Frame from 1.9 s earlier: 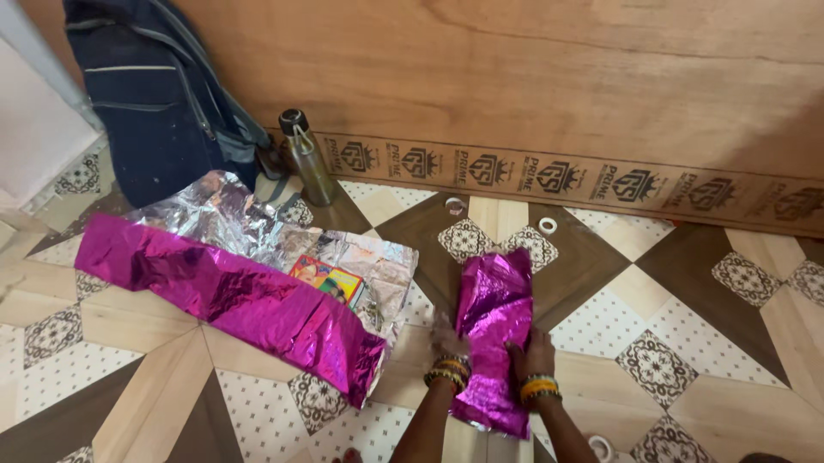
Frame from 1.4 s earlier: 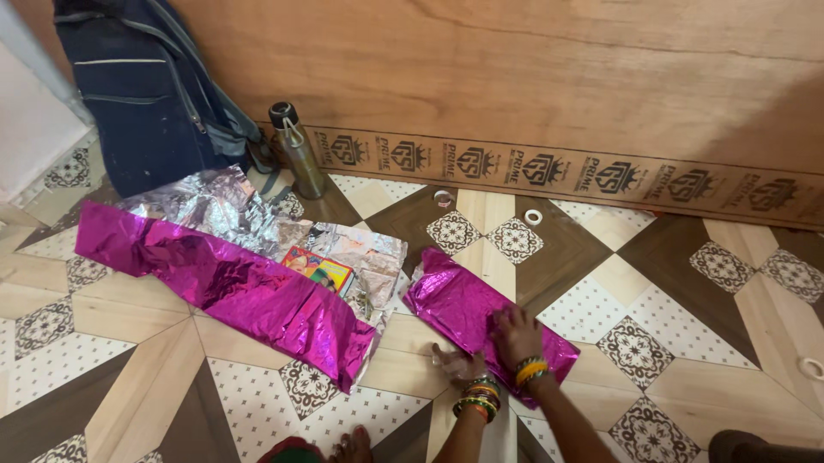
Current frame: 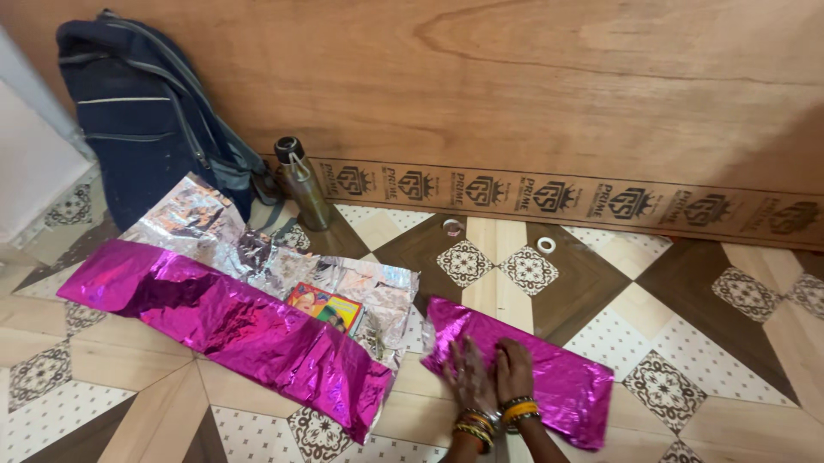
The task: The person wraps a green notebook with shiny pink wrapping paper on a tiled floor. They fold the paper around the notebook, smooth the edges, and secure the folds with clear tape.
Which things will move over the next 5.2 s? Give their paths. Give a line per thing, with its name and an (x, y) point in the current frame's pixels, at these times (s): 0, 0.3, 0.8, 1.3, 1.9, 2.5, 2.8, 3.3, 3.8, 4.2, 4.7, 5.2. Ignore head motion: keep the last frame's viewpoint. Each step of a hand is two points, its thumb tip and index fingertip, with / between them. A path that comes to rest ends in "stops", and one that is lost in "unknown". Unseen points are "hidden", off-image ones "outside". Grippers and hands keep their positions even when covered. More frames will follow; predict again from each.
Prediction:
notebook wrapped in shiny pink paper: (519, 370) (534, 378) (536, 375) (537, 379) (542, 377) (546, 381) (548, 385) (547, 381) (548, 381) (549, 380) (546, 382) (541, 382)
left hand: (492, 365)/(472, 333) (475, 359)/(453, 327) (442, 347)/(419, 316) (431, 331)/(420, 320) (453, 321)/(424, 294) (461, 301)/(446, 285) (478, 316)/(464, 294) (465, 297)/(455, 282) (472, 318)/(481, 293) (472, 311)/(472, 287) (471, 311)/(446, 289) (457, 324)/(438, 301)
right hand: (499, 348)/(499, 336) (485, 356)/(507, 342) (465, 361)/(505, 337) (462, 364)/(496, 336) (463, 364)/(479, 333) stops

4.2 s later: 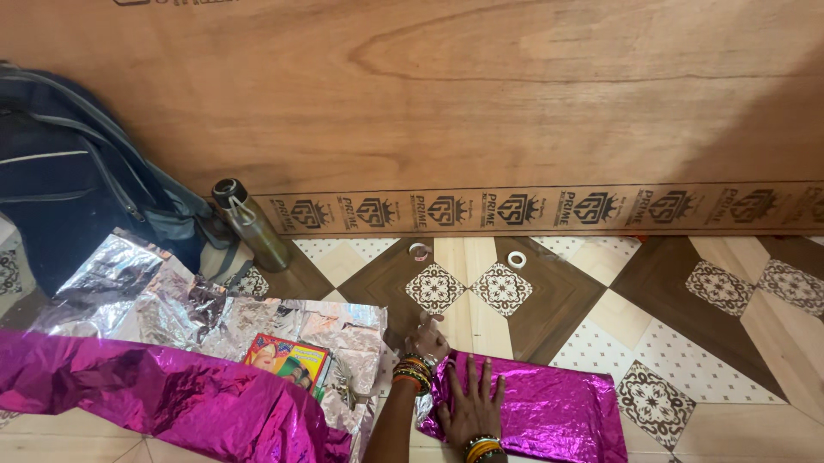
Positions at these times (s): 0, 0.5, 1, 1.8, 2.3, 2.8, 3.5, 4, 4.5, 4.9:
left hand: (444, 340)/(442, 314) (443, 339)/(416, 318) (430, 356)/(409, 334) (464, 345)/(456, 309) (481, 350)/(476, 320) (438, 401)/(420, 382) (457, 443)/(452, 411) (451, 439)/(445, 410) (451, 445)/(442, 418) (446, 448)/(435, 413)
right hand: (441, 406)/(453, 362) (443, 406)/(453, 364) (440, 406)/(451, 363) (469, 397)/(475, 385) (476, 402)/(484, 382) (475, 398)/(473, 382) stops

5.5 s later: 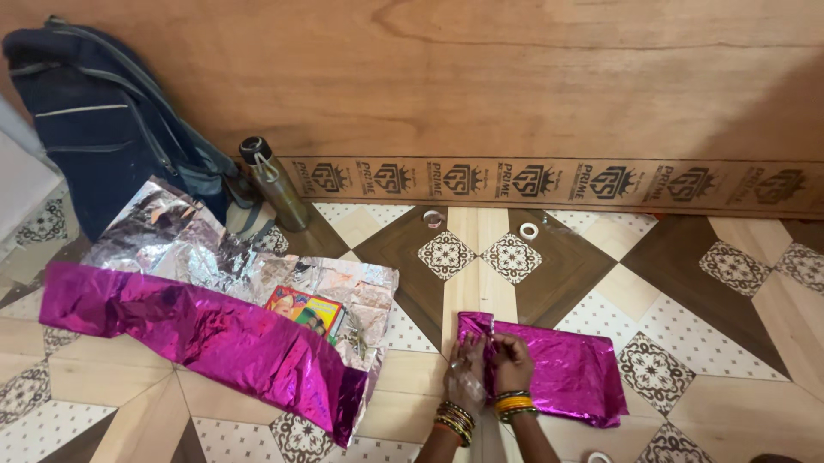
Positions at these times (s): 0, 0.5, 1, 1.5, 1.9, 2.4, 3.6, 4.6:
left hand: (482, 362)/(484, 330) (465, 357)/(469, 319) (482, 369)/(484, 326) (499, 383)/(502, 340) (493, 377)/(499, 342) (495, 368)/(492, 333) (472, 368)/(463, 354) (483, 360)/(487, 326)
right hand: (497, 347)/(496, 334) (461, 316)/(468, 313) (475, 302)/(488, 307) (484, 315)/(491, 316) (500, 320)/(506, 319) (497, 342)/(495, 334) (479, 376)/(495, 333) (519, 337)/(520, 323)

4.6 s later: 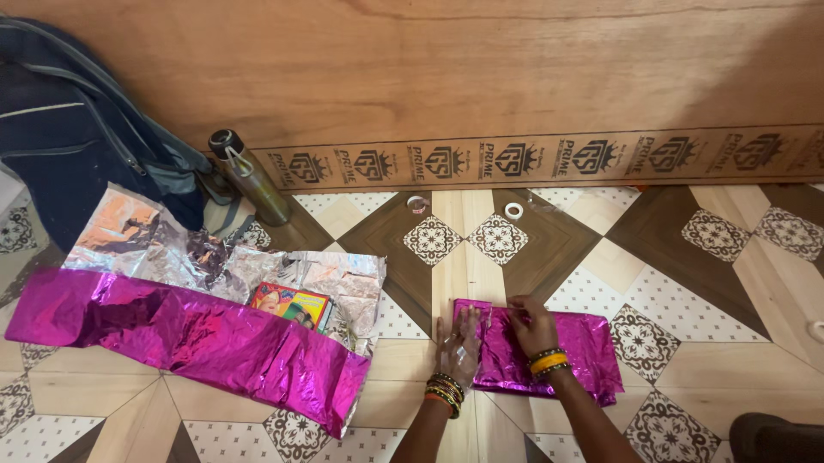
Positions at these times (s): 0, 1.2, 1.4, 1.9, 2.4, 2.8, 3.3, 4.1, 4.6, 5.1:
left hand: (473, 340)/(476, 306) (478, 347)/(465, 306) (477, 345)/(459, 307) (472, 347)/(461, 307) (478, 349)/(473, 310) (480, 346)/(477, 311) (479, 348)/(481, 309) stops
right hand: (507, 316)/(508, 302) (479, 306)/(474, 301) (474, 306)/(468, 301) (477, 311)/(477, 306) (482, 310)/(492, 314) (489, 313)/(506, 316) (504, 312)/(506, 311) (511, 306)/(511, 309) (504, 306)/(506, 308) (502, 305)/(502, 308)

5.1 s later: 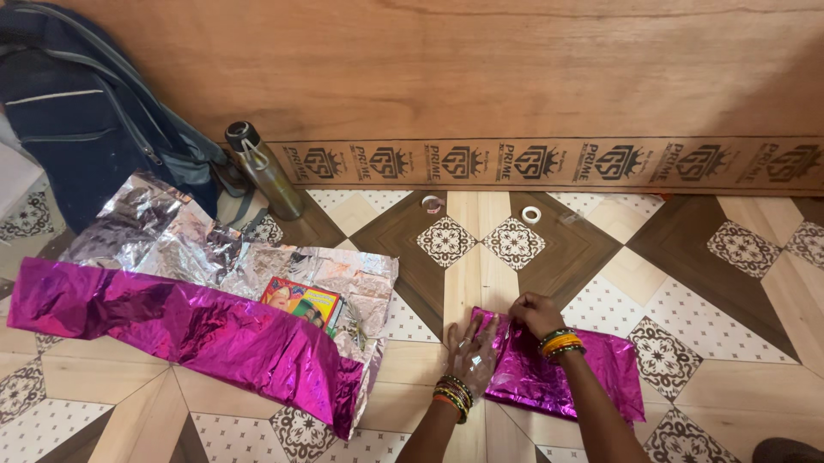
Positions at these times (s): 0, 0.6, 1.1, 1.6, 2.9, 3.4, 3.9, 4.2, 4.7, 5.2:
left hand: (491, 352)/(497, 315) (489, 351)/(499, 321) (491, 352)/(499, 331) (492, 350)/(501, 332) (500, 362)/(507, 331) (473, 390)/(480, 377) (458, 412)/(481, 380) (454, 408)/(476, 370) (454, 405)/(475, 374) (454, 386)/(458, 347)
right hand: (514, 309)/(514, 312) (511, 310)/(514, 309) (510, 311)/(518, 306) (512, 314)/(512, 313) (506, 323)/(511, 316) (501, 326)/(508, 314) (497, 410)/(499, 356) (494, 414)/(495, 376) (491, 401)/(495, 387) (473, 401)/(473, 388)

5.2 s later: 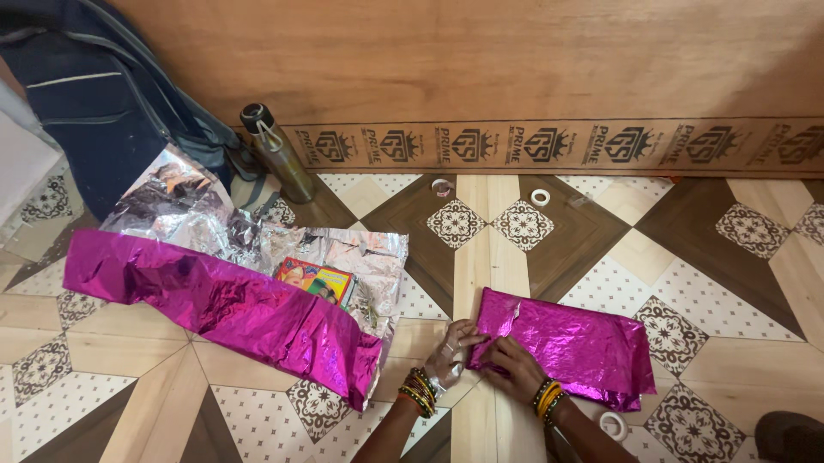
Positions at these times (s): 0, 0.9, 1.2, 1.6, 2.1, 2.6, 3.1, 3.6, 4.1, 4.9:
left hand: (463, 359)/(468, 321) (481, 362)/(470, 312) (475, 361)/(470, 319) (477, 361)/(468, 328) (480, 353)/(472, 323) (477, 356)/(468, 328) (476, 360)/(472, 350) (477, 358)/(478, 354) (479, 366)/(479, 358) (479, 371)/(487, 361)
right hand: (481, 373)/(482, 361) (484, 361)/(484, 351) (483, 361)/(481, 351) (485, 361)/(482, 351) (484, 361)/(484, 350) (487, 355)/(487, 350) (487, 355)/(487, 349) (486, 357)/(486, 350) (492, 360)/(489, 354) (510, 344)/(499, 331)

